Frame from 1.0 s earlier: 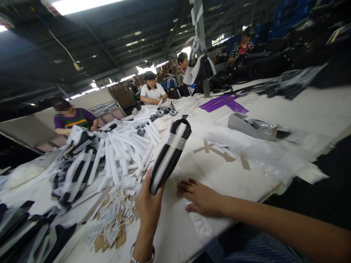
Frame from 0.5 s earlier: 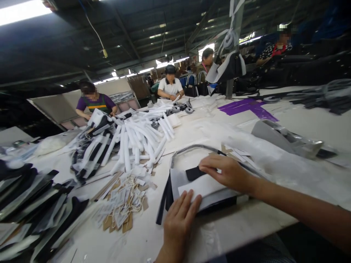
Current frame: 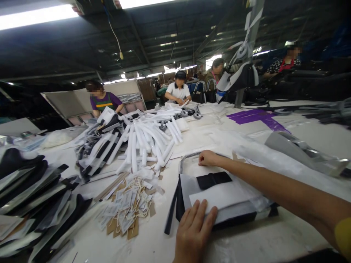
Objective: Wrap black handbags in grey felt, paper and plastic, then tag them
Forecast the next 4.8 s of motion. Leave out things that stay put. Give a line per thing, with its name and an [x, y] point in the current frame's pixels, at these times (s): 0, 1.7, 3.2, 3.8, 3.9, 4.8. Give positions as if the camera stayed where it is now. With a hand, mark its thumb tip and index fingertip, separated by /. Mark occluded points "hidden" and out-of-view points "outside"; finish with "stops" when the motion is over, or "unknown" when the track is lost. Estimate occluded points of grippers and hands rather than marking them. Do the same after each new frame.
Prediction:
black handbag wrapped in grey felt: [222, 196] [225, 196] [232, 200] [230, 200] [233, 200] [235, 200]
white paper strip: [222, 195] [225, 194] [234, 201] [231, 202] [233, 201] [236, 200]
left hand: [207, 221]/[216, 209] [204, 223]/[215, 210] [222, 230]/[231, 216] [224, 230]/[233, 216] [224, 230]/[233, 216] [224, 227]/[230, 215]

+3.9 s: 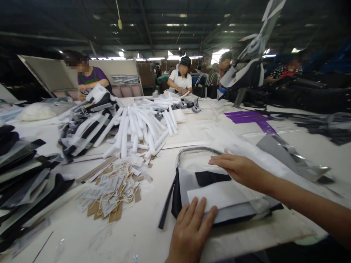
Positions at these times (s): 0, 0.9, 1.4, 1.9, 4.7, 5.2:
left hand: [207, 221]/[217, 209] [208, 217]/[215, 208] [209, 215]/[215, 208] [210, 214]/[215, 207] unknown
right hand: [220, 167]/[208, 167] [209, 165]/[208, 165] [205, 169]/[203, 165] [193, 148]/[195, 149] [200, 163]/[185, 161] [188, 160]/[183, 158]

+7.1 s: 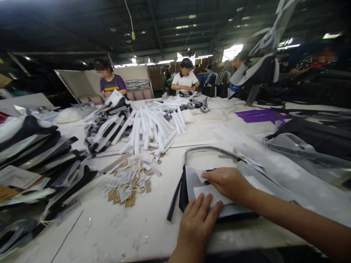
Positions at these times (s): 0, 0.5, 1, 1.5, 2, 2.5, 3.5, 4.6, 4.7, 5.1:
white paper strip: [226, 192] [228, 191] [232, 189] [234, 190] [233, 191] [228, 195] [232, 190] [235, 191] [233, 190] [231, 188]
small clear plastic piece: [204, 180] [202, 182] [207, 189] [209, 191] [210, 190] [211, 198] outside [247, 260] [242, 244] [231, 209]
left hand: [213, 214]/[221, 203] [213, 214]/[220, 203] [214, 216]/[215, 209] [206, 214]/[209, 201] [207, 214]/[213, 201] [207, 216]/[215, 204] [209, 215]/[218, 203] [210, 216]/[220, 205] [211, 218]/[220, 205] [207, 224]/[217, 210]
right hand: [209, 176]/[202, 176] [212, 187]/[203, 186] [220, 210]/[209, 204] [225, 213]/[212, 207] [229, 226]/[214, 215] [211, 174]/[205, 172] [254, 260]/[233, 250] [251, 250]/[230, 242] [246, 235]/[226, 228] [238, 207]/[219, 202]

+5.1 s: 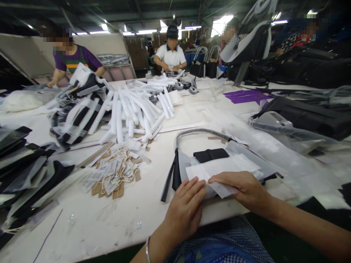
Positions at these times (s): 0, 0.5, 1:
small clear plastic piece: [222, 188] [234, 212] [236, 234]
right hand: [228, 185]/[210, 182] [233, 208]/[219, 203] [240, 226]/[219, 222]

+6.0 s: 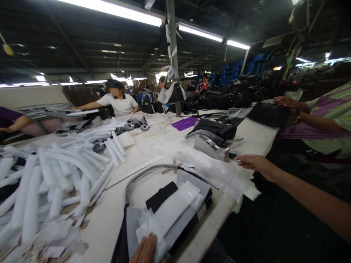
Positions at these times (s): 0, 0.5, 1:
right hand: [238, 157]/[236, 160] [244, 159]/[241, 159] [203, 225]/[200, 225]

